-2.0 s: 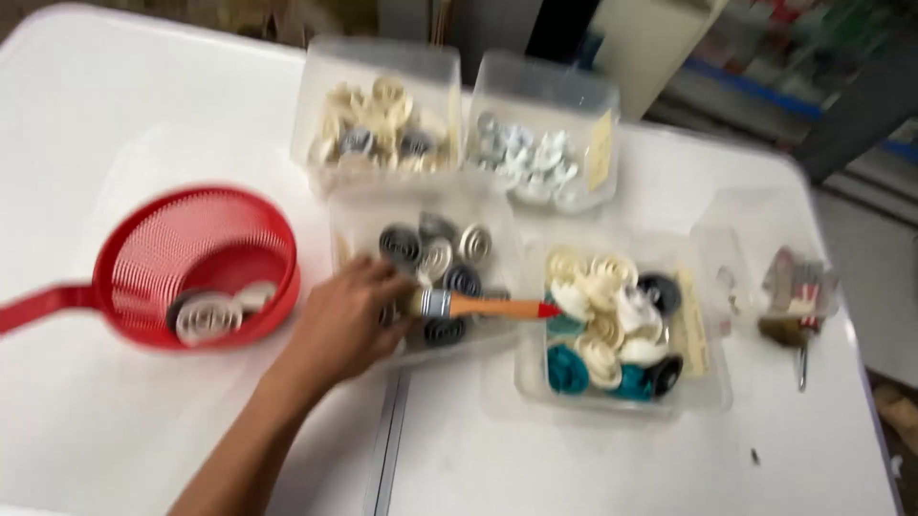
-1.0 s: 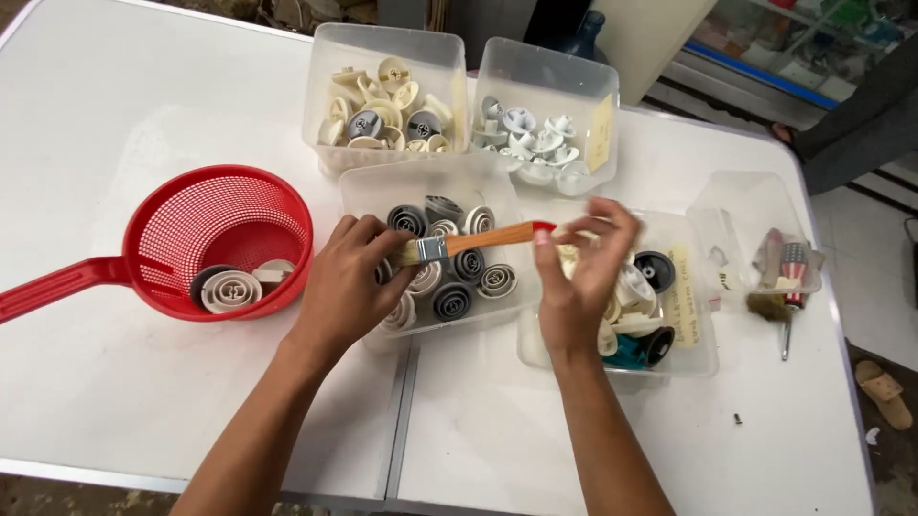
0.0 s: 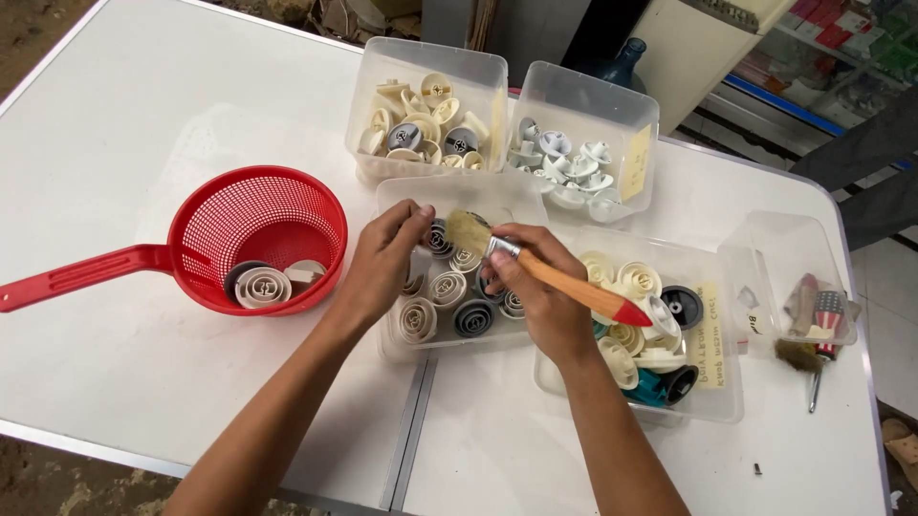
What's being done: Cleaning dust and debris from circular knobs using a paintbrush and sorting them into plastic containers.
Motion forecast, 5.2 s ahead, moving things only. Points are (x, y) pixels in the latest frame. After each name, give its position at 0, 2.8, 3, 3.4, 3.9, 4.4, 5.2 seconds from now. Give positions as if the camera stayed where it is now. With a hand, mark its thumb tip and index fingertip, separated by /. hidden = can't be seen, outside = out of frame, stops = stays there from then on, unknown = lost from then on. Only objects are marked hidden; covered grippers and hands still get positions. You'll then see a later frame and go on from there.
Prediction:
wooden paintbrush with red tip: (538, 268) (497, 273) (498, 251) (531, 279) (515, 317) (511, 311) (528, 299)
white round knob: hidden (390, 238) (383, 232) (400, 236) (412, 244) (409, 244) (430, 234)
left hand: (434, 216)/(432, 243) (439, 258)/(399, 230) (432, 249)/(391, 226) (416, 229)/(413, 230) (384, 216)/(425, 233) (409, 271)/(416, 226) (445, 265)/(434, 209)
right hand: (496, 254)/(493, 232) (665, 496)/(670, 472) (555, 326)/(568, 318) (503, 260)/(487, 247) (482, 294)/(468, 281) (484, 291)/(465, 276) (505, 266)/(485, 252)

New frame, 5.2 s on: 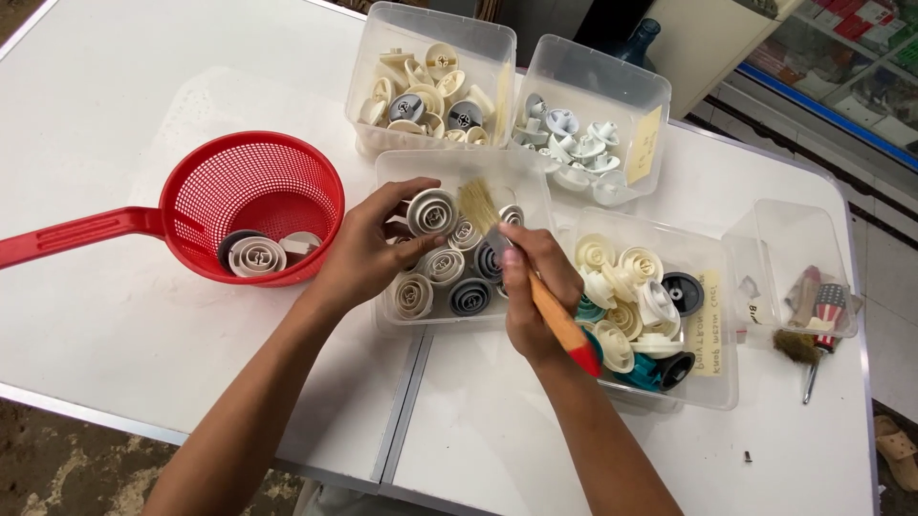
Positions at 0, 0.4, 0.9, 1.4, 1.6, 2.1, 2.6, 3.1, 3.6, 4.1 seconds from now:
wooden paintbrush with red tip: (531, 282) (521, 279) (507, 277) (505, 289) (516, 300) (519, 280) (520, 281) (522, 284) (514, 285) (516, 290)
right hand: (508, 248)/(488, 233) (497, 249)/(477, 236) (494, 251)/(476, 233) (496, 263)/(476, 244) (500, 266)/(473, 256) (501, 253)/(479, 237) (511, 252)/(486, 240) (512, 254)/(483, 247) (506, 256)/(478, 252) (508, 259)/(477, 253)

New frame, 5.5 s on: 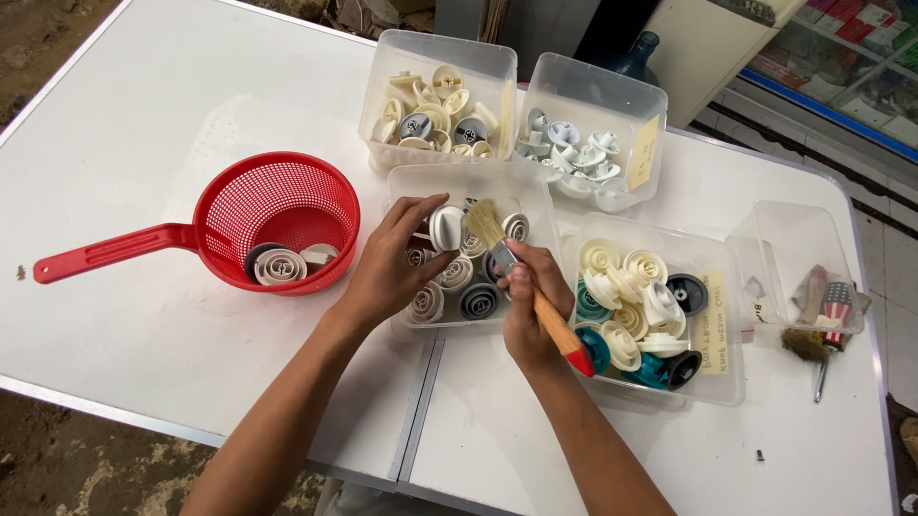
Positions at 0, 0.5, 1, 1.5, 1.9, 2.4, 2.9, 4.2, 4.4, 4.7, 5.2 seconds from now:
wooden paintbrush with red tip: (528, 288) (513, 289) (522, 292) (513, 286) (511, 289) (507, 289) (507, 288) (512, 303) (511, 288) (520, 294) (510, 289)
left hand: (450, 256)/(446, 197) (441, 258)/(451, 201) (444, 261)/(455, 206) (441, 262)/(453, 203) (441, 265)/(454, 205) (438, 267)/(448, 207) (436, 265)/(446, 204) (436, 264)/(452, 211) stops
right hand: (520, 262)/(498, 246) (505, 265)/(486, 251) (509, 261)/(486, 254) (509, 267)/(493, 246) (501, 265)/(484, 249) (492, 269)/(481, 250) (496, 266)/(479, 251) (503, 272)/(475, 269) (502, 267)/(480, 255) (509, 268)/(482, 260) (498, 269)/(479, 258)

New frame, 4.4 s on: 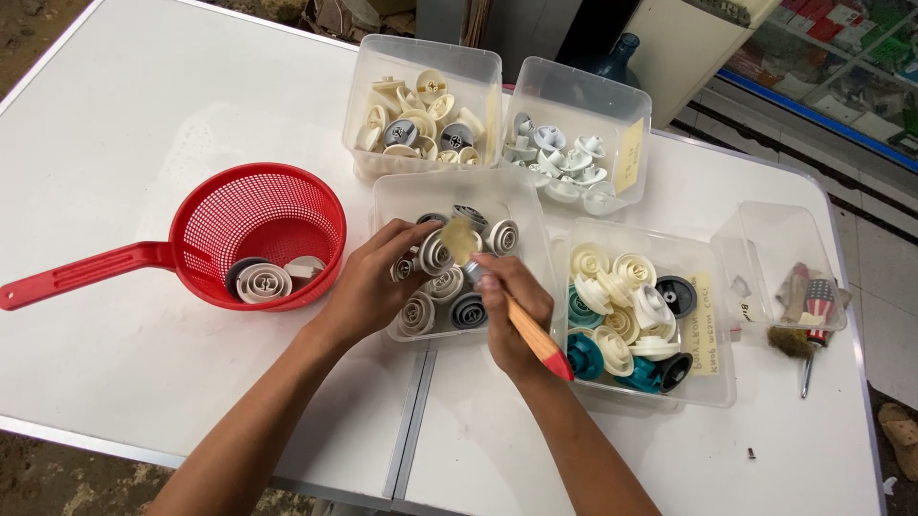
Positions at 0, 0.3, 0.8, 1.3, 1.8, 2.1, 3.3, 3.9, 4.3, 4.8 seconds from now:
wooden paintbrush with red tip: (503, 298) (512, 304) (502, 300) (496, 307) (505, 308) (509, 295) (520, 289) (536, 300) (516, 300) (521, 308)
left hand: (427, 276)/(441, 224) (427, 276)/(440, 225) (426, 278)/(439, 225) (425, 279)/(436, 227) (427, 279)/(438, 227) (432, 282)/(438, 229) (424, 259)/(436, 243) (419, 248)/(428, 240) stops
right hand: (493, 277)/(471, 266) (501, 278)/(473, 271) (489, 279)/(469, 268) (485, 279)/(463, 271) (494, 276)/(467, 277) (499, 273)/(474, 265) (505, 262)/(482, 257) (522, 271)/(485, 270) (505, 268)/(473, 271) (510, 275)/(473, 279)

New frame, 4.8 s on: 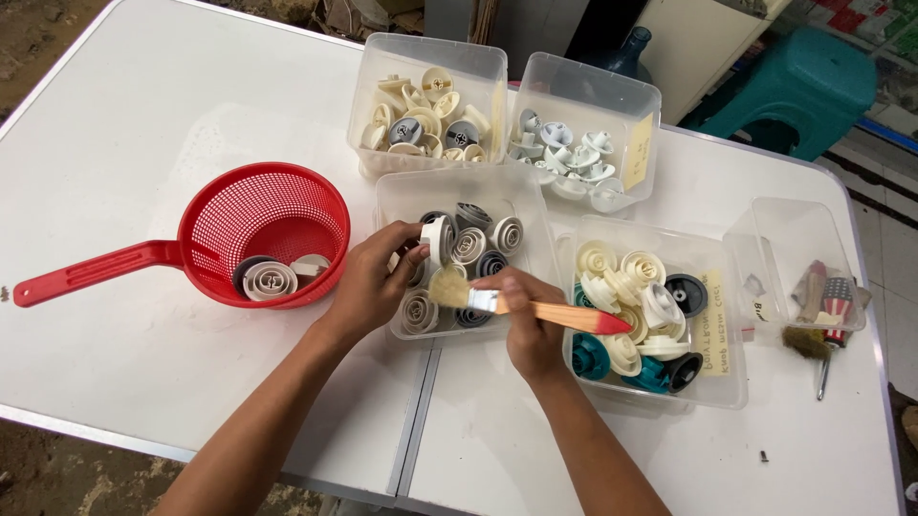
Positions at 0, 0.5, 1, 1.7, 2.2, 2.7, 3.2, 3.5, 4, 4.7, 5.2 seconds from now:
wooden paintbrush with red tip: (525, 307) (532, 301) (530, 299) (509, 305) (513, 314) (534, 298) (531, 299) (529, 298) (527, 300) (527, 299) (527, 278)
light grey round knob: (310, 267) (310, 267) (310, 267) (310, 267) (310, 267) (310, 267) (307, 259) (305, 255) (314, 248) (311, 219) (456, 242)
black round knob: (247, 269) (247, 269) (247, 269) (247, 269) (247, 269) (247, 269) (268, 261) (278, 256) (293, 250) (277, 222) (430, 251)
red plastic strainer with handle: (264, 234) (264, 234) (264, 234) (264, 234) (264, 234) (264, 234) (264, 234) (264, 234) (255, 252) stops
left hand: (426, 247)/(432, 236) (428, 248)/(425, 234) (429, 248)/(401, 229) (434, 261)/(422, 206) (424, 267)/(437, 213) (258, 227)/(261, 217) (314, 264)/(307, 228) (310, 275)/(306, 233) (309, 282)/(306, 233) (323, 258)/(310, 208) (463, 282)/(448, 225)
right hand: (514, 273)/(477, 277) (516, 269)/(482, 270) (515, 273)/(487, 264) (492, 274)/(468, 271) (495, 281)/(467, 280) (528, 271)/(489, 275) (527, 271)/(486, 277) (526, 271)/(486, 277) (525, 271)/(484, 279) (523, 273)/(485, 277) (495, 262)/(501, 235)

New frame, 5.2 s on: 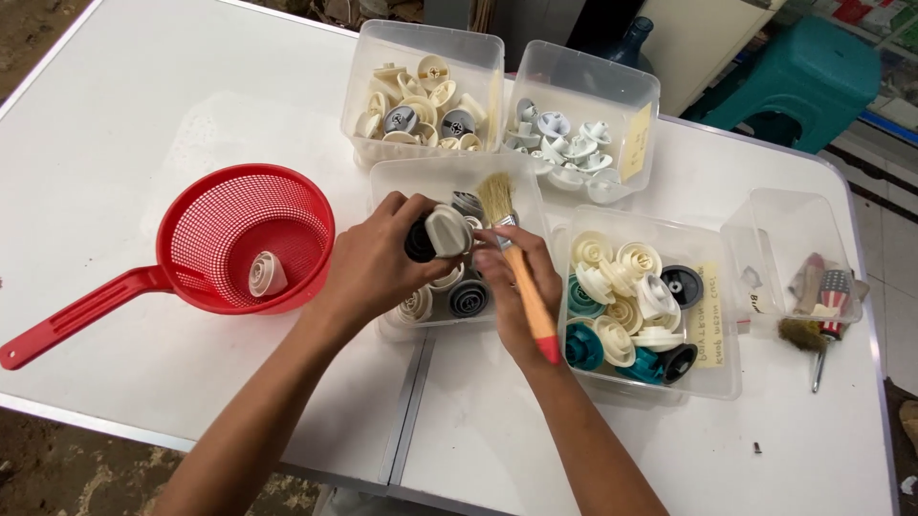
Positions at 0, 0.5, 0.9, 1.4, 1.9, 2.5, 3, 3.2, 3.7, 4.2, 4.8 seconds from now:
wooden paintbrush with red tip: (519, 268) (522, 277) (530, 276) (538, 277) (512, 270) (513, 300) (519, 293) (517, 312) (522, 316) (534, 305) (511, 319)
light grey round knob: (448, 231) (460, 242) (473, 234) (456, 239) (448, 235) (443, 234) (441, 244) (446, 243) stops
black round knob: (420, 239) (425, 246) (423, 252) (418, 257) (415, 253) (407, 257) (411, 264) stops
left hand: (456, 272)/(441, 214) (452, 272)/(451, 221) (458, 273)/(464, 203) (457, 271)/(453, 212) (453, 255)/(443, 206) (441, 260)/(438, 204) (451, 262)/(439, 210) stops
right hand: (487, 251)/(494, 225) (479, 261)/(502, 247) (487, 257)/(510, 246) (512, 259)/(520, 233) (487, 255)/(503, 224) (473, 283)/(464, 255) (474, 281)/(469, 259) (479, 287)/(467, 273) (477, 296)/(466, 288) (483, 283)/(473, 272) (476, 289)/(470, 287)

